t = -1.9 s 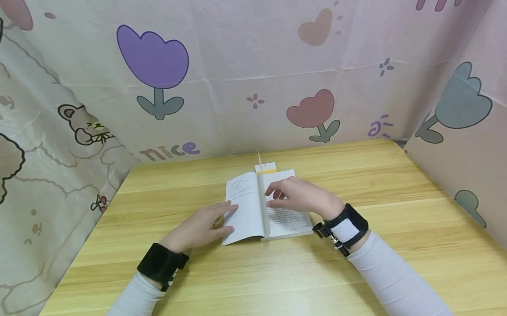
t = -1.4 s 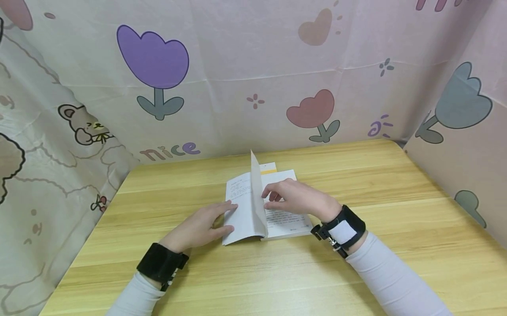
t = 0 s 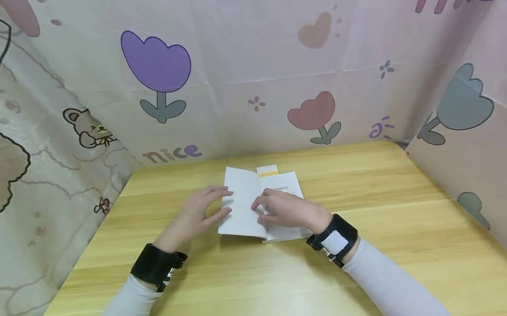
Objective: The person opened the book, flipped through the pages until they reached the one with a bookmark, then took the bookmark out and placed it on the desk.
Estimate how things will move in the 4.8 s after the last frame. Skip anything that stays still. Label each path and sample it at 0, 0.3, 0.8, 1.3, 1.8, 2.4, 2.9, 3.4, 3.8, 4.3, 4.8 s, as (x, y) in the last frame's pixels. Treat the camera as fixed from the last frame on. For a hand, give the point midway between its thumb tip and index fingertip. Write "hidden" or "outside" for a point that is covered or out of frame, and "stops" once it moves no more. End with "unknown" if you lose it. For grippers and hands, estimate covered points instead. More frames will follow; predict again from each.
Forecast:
left hand: (225, 204) (230, 211) (233, 218) (233, 224) (233, 224) unknown
right hand: (250, 218) (249, 220) (249, 222) (248, 223) (252, 220) (288, 207) (296, 207) (297, 206) (296, 205) (292, 200) (293, 193)

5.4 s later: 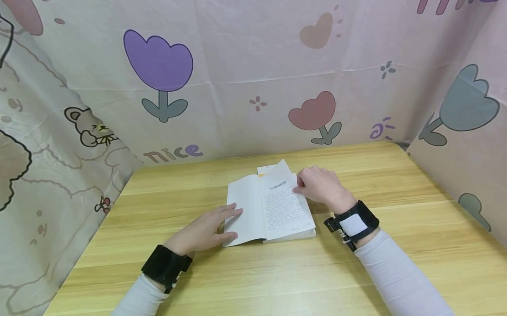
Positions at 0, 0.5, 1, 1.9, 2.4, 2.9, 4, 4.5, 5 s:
right hand: (294, 192) (291, 188) (292, 186) (290, 187) (283, 190) (278, 196) (260, 207) (256, 210) (254, 211)

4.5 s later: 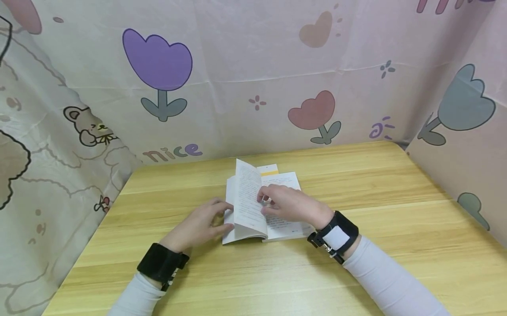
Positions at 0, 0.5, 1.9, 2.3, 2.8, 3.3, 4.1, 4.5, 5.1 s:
left hand: (228, 221) (220, 212) (231, 210) (233, 215) (234, 220) stops
right hand: (255, 209) (254, 210) (248, 214) (250, 215) (258, 210) (285, 203) (302, 206) (301, 203) (296, 196)

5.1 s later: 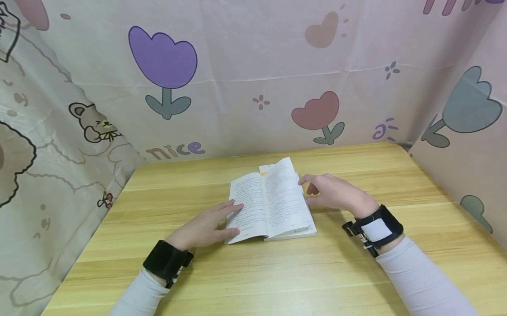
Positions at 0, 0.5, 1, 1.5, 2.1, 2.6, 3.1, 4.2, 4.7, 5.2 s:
right hand: (298, 195) (292, 191) (280, 193) (269, 199) (260, 204) (251, 207) (246, 211) (246, 215) (247, 218) (253, 209)

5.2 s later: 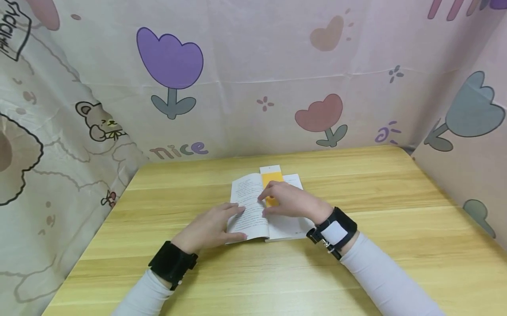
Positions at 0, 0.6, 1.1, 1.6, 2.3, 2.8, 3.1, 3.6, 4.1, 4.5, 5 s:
yellow and white bookmark: (272, 183) (272, 183) (274, 191) (273, 189) (274, 189) (275, 189) (280, 188) (293, 184) (308, 184) (319, 185) (329, 191)
right hand: (256, 210) (279, 184) (275, 181) (274, 178) (274, 177) (276, 177) (282, 175) (294, 171) (310, 169) (321, 171) (329, 176)

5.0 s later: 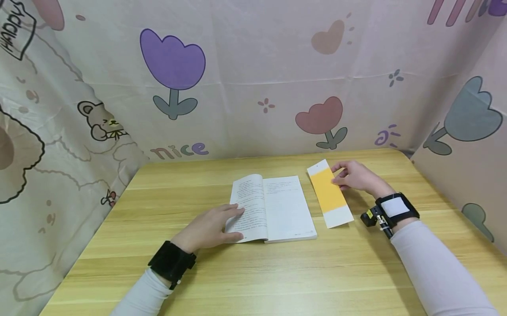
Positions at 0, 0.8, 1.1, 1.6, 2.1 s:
right hand: (329, 178) (335, 184) (335, 185) (334, 186) (332, 188)

